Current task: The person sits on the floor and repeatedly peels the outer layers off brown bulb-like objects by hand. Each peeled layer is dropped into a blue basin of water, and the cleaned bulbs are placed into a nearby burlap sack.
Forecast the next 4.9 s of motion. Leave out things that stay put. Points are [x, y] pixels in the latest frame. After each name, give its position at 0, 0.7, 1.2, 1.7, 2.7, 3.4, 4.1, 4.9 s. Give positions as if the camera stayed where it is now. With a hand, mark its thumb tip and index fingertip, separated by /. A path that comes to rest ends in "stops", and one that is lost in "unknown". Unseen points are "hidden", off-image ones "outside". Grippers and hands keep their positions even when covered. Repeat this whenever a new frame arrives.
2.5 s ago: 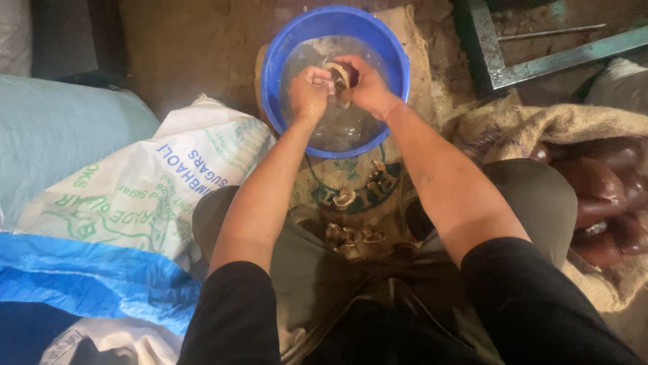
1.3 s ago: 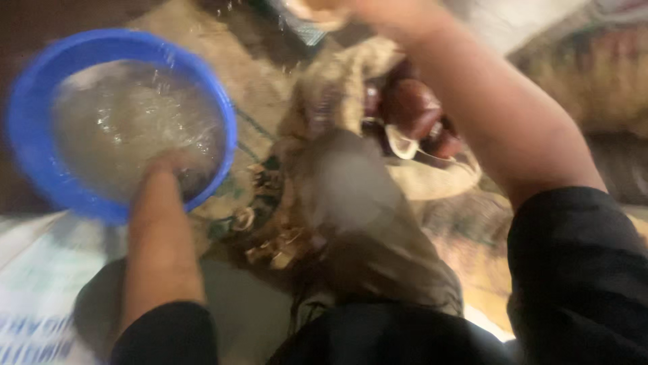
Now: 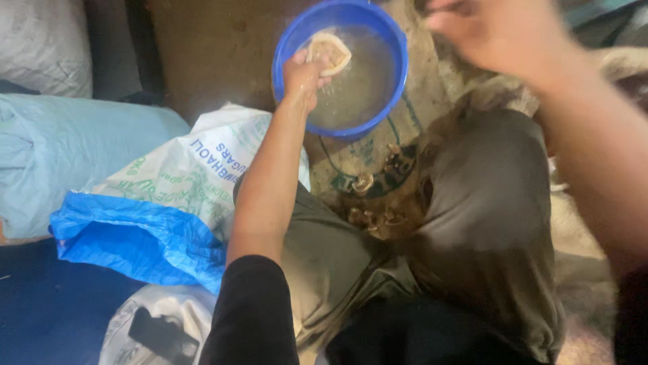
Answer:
brown hollow shell with pale rim: [329, 54] [340, 49] [338, 49] [347, 33] [347, 41] [356, 48] hidden hidden
left hand: [327, 58]/[324, 45] [333, 35]/[332, 30] [330, 34]/[330, 24] [347, 45]/[335, 29] [347, 43]/[341, 32] [347, 54]/[349, 56] [355, 119]/[352, 122] [338, 108]/[327, 102]
right hand: [437, 34]/[442, 19] [338, 61]/[338, 36] [335, 51]/[334, 35] [354, 21]/[357, 22] [347, 41]/[349, 32] [354, 40]/[360, 40] [362, 120]/[365, 120] [588, 125]/[589, 88]

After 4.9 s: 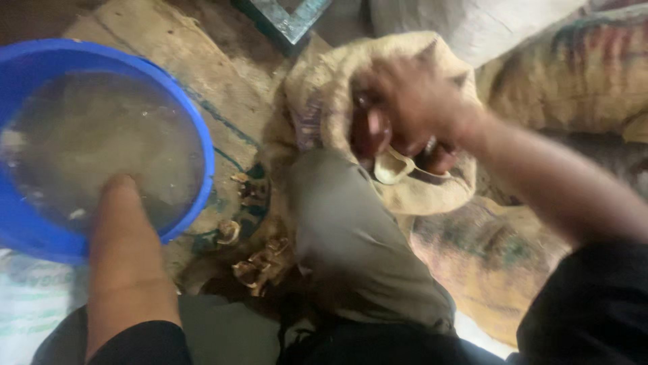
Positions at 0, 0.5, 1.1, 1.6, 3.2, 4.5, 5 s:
brown hollow shell with pale rim: hidden hidden [25, 131] outside [40, 105] hidden hidden
left hand: [131, 157]/[112, 154] [135, 134]/[111, 132] outside [21, 141]/outside outside [159, 199]/[163, 181] [164, 183]/[161, 157]
right hand: [383, 95]/[366, 54] [343, 104]/[363, 99] [63, 150]/[13, 89] outside [54, 104]/[74, 114] [175, 131]/[161, 92] unknown

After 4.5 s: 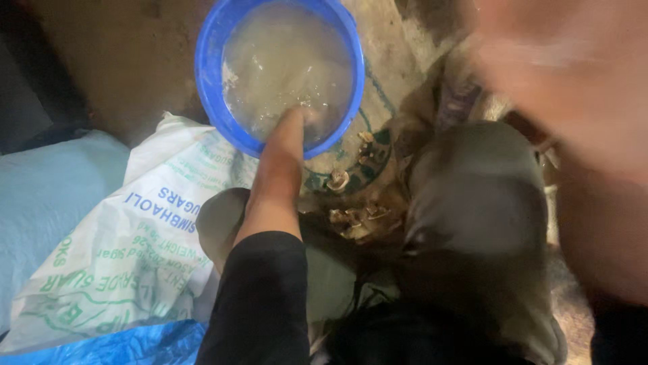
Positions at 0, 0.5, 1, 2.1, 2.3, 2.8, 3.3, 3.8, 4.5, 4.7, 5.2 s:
brown hollow shell with pale rim: hidden hidden [281, 55] [281, 38] [290, 42] [305, 103] [306, 83] [308, 55] [254, 45] [252, 31] [254, 40]
left hand: [306, 127]/[314, 113] [321, 115]/[328, 91] [263, 64]/[281, 35] [274, 29]/[283, 26] [284, 59]/[280, 30] [296, 105]/[291, 95] [300, 91]/[302, 84] [309, 59]/[316, 57] [254, 55]/[253, 38] [241, 26]/[253, 56] [248, 45]/[258, 19]

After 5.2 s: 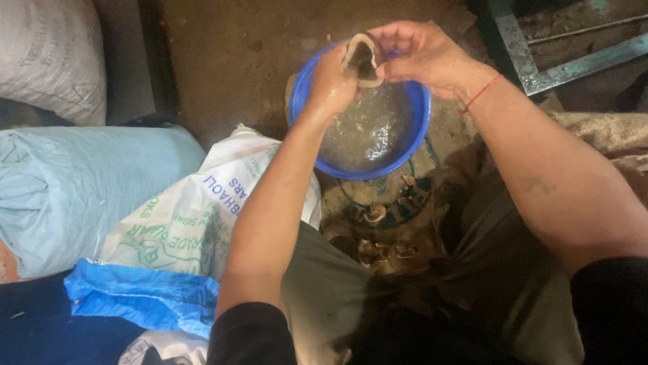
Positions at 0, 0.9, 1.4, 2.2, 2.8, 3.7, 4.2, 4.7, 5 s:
brown hollow shell with pale rim: [362, 60] [369, 65] [385, 69] [381, 58] stops
left hand: [354, 65]/[366, 49] [361, 64]/[355, 45] [374, 72]/[365, 91] [370, 63]/[364, 51] [369, 48]/[366, 32] [372, 46]/[363, 42] [371, 40]/[369, 32] [375, 44]/[374, 27] [377, 43]/[373, 34]
right hand: [379, 71]/[366, 38] [387, 57]/[377, 51] [392, 37]/[381, 52] [392, 68]/[378, 46] [390, 72]/[383, 40] [392, 69]/[376, 37] [392, 64]/[376, 40] [393, 68]/[379, 35] [394, 67]/[381, 33]

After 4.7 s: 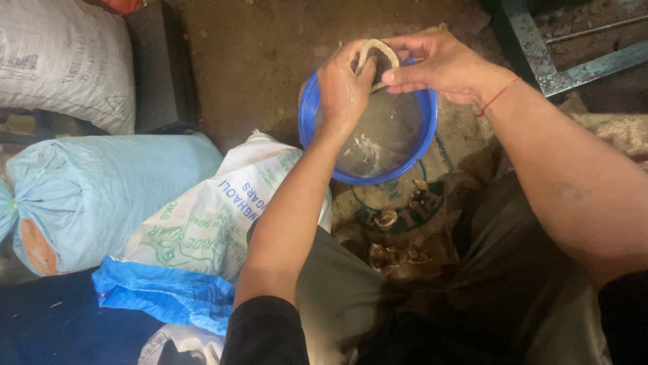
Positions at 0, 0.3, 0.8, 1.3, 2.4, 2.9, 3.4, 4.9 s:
brown hollow shell with pale rim: [378, 64] [379, 66] [381, 61] [391, 81] [365, 99] [369, 95] [372, 92] hidden
left hand: [373, 57]/[371, 42] [375, 56]/[371, 47] [371, 63]/[370, 41] [382, 82]/[383, 84] [358, 92]/[360, 83] [364, 138]/[361, 129] [375, 94]/[365, 70] [344, 150]/[339, 136]
right hand: [389, 79]/[377, 49] [390, 79]/[378, 47] [393, 73]/[387, 47] [389, 67]/[389, 67] [399, 61]/[406, 52] [395, 71]/[402, 51] [404, 87]/[396, 64] outside

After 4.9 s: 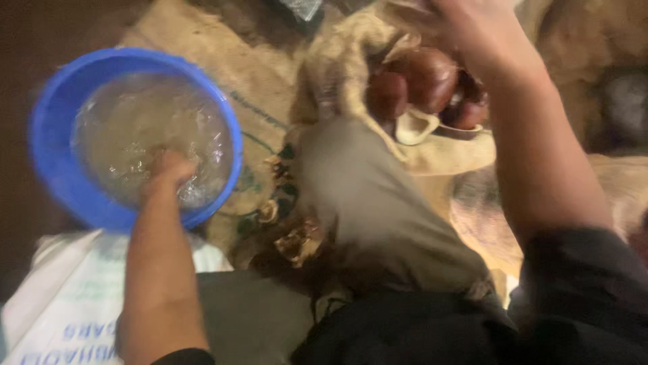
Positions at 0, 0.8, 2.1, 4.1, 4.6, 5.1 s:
brown hollow shell with pale rim: hidden hidden hidden [78, 149] [129, 122] [161, 105]
open burlap sack: [405, 91] [405, 91] [410, 109] [423, 43] stops
left hand: [190, 170]/[173, 158] [212, 180]/[196, 171] [209, 183]/[193, 181] [29, 144]/[58, 122] [195, 120]/[173, 120] [180, 107]/[151, 97]
right hand: outside [384, 176]/[398, 137] [368, 90]/[351, 66] [284, 162]/[279, 125] [129, 69]/[122, 41] [154, 70]/[139, 48]

